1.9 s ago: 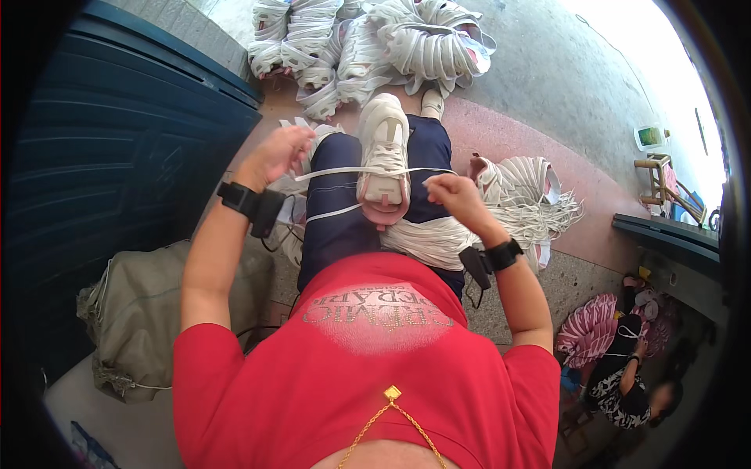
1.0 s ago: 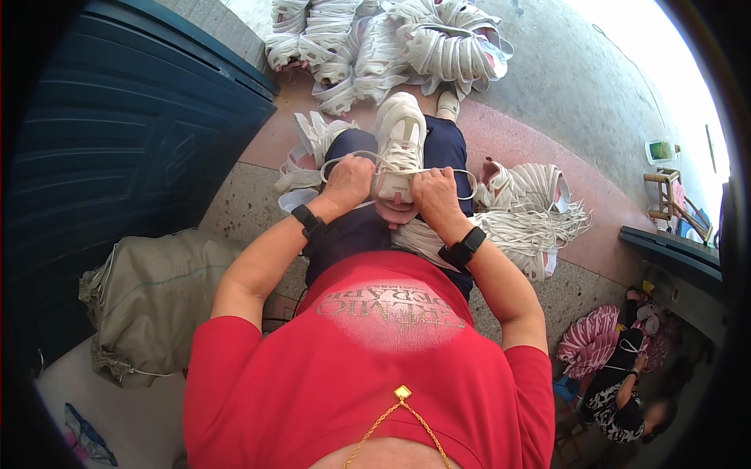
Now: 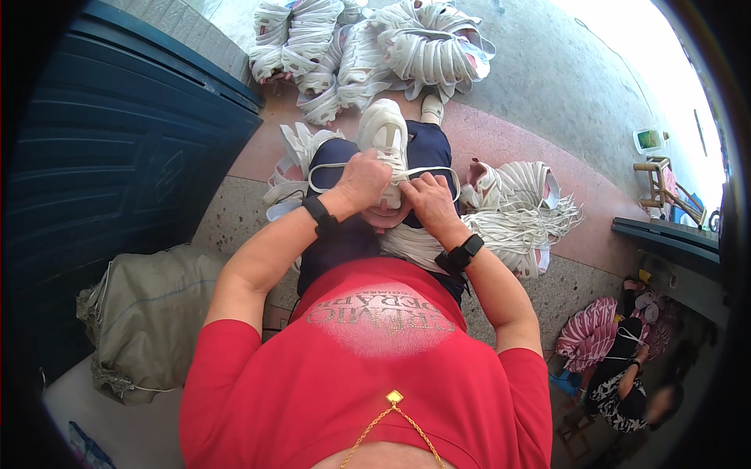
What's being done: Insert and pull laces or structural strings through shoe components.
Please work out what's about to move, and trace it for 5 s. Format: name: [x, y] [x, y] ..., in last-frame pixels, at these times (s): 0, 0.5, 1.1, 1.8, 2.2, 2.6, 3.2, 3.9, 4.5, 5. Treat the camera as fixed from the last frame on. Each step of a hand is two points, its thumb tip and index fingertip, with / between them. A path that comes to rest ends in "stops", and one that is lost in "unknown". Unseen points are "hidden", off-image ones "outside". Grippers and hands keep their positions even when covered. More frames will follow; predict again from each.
white shoelace: [399, 175] [436, 180] [376, 173] [396, 171] [426, 149] [422, 137] [408, 161] [406, 137] [387, 183] [385, 182]
left hand: [386, 186]/[382, 178] [409, 180]/[411, 174] [357, 165]/[363, 149] [359, 170]/[363, 158] [404, 185]/[397, 178] [406, 196]/[410, 195] [413, 187]/[411, 181] [408, 192]/[414, 193] [298, 101]/[308, 107] [356, 190]/[355, 189]
right hand: [411, 198]/[405, 189] [518, 142]/[518, 137] [374, 191]/[377, 189] [459, 161]/[475, 180] [508, 123]/[513, 147] [495, 101]/[503, 128] [443, 129]/[454, 151] [475, 86]/[482, 110] [465, 162]/[458, 159] [416, 197]/[415, 191]

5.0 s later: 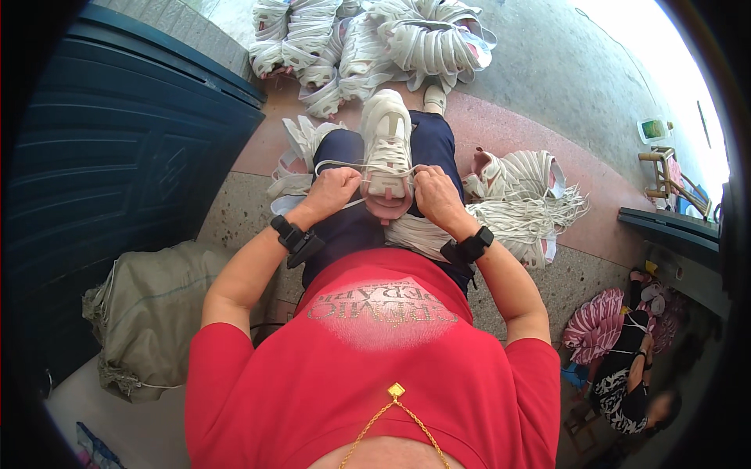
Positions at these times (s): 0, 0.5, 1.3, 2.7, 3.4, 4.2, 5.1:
white and pink shoe upper: [387, 155] [384, 153] [381, 152] [380, 155] [303, 151] [303, 151] hidden
white and pink shoe upper: hidden hidden hidden [274, 235] [274, 230] [331, 151] [384, 168]
left hand: [358, 180]/[358, 179] [356, 173]/[354, 174] [361, 183]/[357, 181] [245, 234]/[245, 231] [259, 232]/[261, 228] [289, 193]/[294, 177] [373, 239]/[379, 222]
right hand: [419, 186]/[418, 179] [409, 187]/[410, 178] [407, 187]/[409, 185] [408, 191]/[418, 168] [311, 176]/[294, 160] [337, 188]/[336, 186] [437, 186]/[410, 191]

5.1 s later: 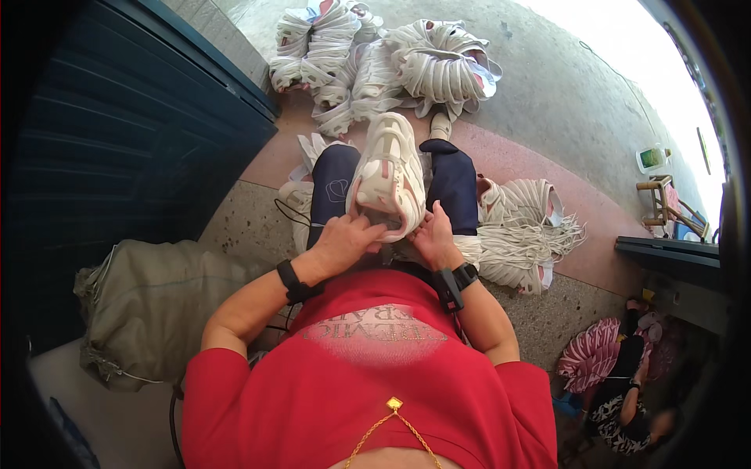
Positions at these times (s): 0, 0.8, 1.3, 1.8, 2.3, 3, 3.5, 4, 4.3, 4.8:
white and pink shoe upper: [388, 176] [384, 155] [390, 158] stops
white shoelace: hidden hidden hidden hidden [432, 230] [430, 208] [400, 133] [415, 137] [408, 170] [442, 158]
left hand: [374, 240]/[381, 224] [357, 184]/[356, 174] [368, 184]/[364, 170] [370, 193]/[367, 186] [417, 230]/[416, 232] [422, 209]/[420, 206] [329, 118]/[335, 122] [412, 162]/[409, 179] [413, 180]/[399, 189] [431, 204]/[414, 218]
right hand: [437, 198]/[412, 203] [379, 198]/[367, 168] [394, 177]/[411, 156] [396, 179]/[404, 165] [442, 229]/[439, 228] [428, 216]/[428, 217] [476, 145]/[475, 164] [407, 186]/[407, 196] [420, 135]/[402, 150] [468, 78]/[458, 74]

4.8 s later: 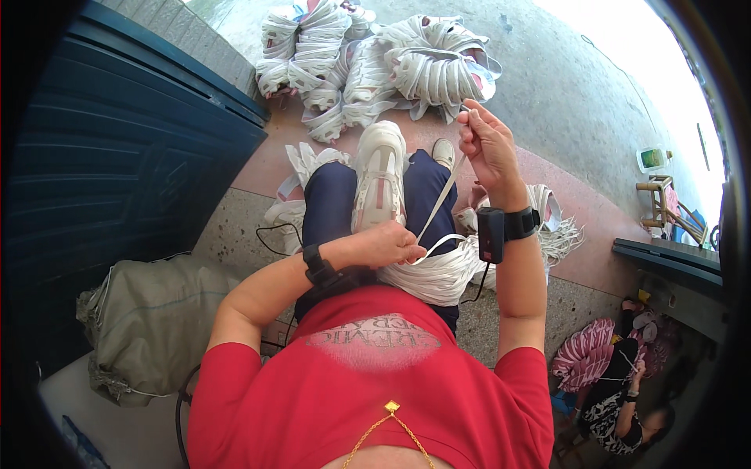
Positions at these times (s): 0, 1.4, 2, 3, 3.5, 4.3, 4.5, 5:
white shoelace: [438, 205] [382, 182] [378, 193] [375, 191] [393, 175] stops
left hand: [423, 254]/[406, 263] [368, 185]/[380, 167] [278, 166]/[278, 161] [280, 159]/[283, 159] [395, 180]/[398, 186] [380, 182]/[382, 178] [396, 193]/[382, 190] [378, 196]/[367, 195]
right hand: [472, 110]/[460, 103] [385, 188]/[384, 187] [451, 207]/[452, 198] [475, 190]/[473, 183] [405, 187]/[403, 187] [391, 202]/[400, 189] [401, 200]/[402, 192] [394, 204]/[392, 192]

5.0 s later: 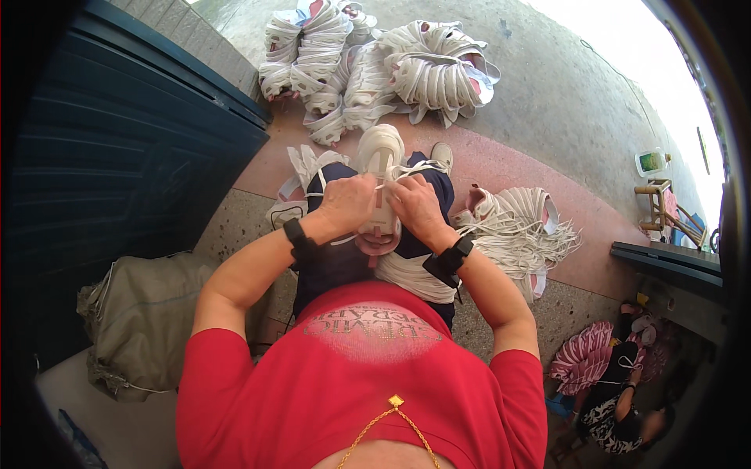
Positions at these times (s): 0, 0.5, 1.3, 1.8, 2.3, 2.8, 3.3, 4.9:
white and pink shoe upper: [379, 188] [375, 188] [373, 187] [373, 186] [370, 190] [368, 202] [368, 202] [381, 193]
white shoelace: [393, 176] [365, 185] [372, 174] [398, 172] [394, 181] [411, 159] [390, 178] [519, 166]
left hand: [376, 193]/[366, 192] [351, 189]/[356, 187] [364, 177]/[360, 176] [357, 192]/[357, 188] [362, 202]/[366, 194] [407, 162]/[408, 160] [385, 176]/[387, 167] [375, 174]/[380, 170]
right hand: [391, 201]/[390, 190] [368, 203]/[372, 194] [382, 168]/[389, 174] [373, 193]/[376, 194] [380, 221]/[385, 215] [428, 161]/[415, 168] [394, 165]/[383, 160] unknown

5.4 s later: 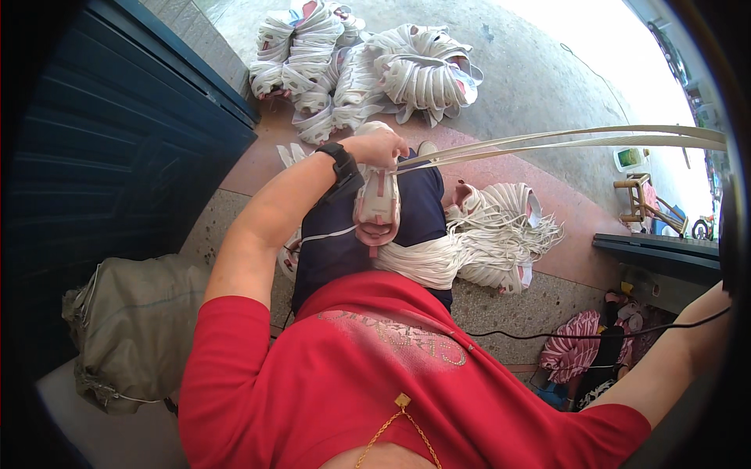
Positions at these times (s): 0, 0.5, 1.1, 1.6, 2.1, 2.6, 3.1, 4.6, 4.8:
white shoelace: [516, 142] [374, 171] [380, 175] [377, 174] [382, 174] [385, 174] [383, 173] [420, 183] [395, 178]
left hand: [394, 166]/[402, 158] [86, 139]/[92, 140] [357, 170]/[363, 173] [354, 184]/[349, 180] [357, 176]/[354, 178] [360, 178]/[357, 179] [364, 177]/[357, 175] stops

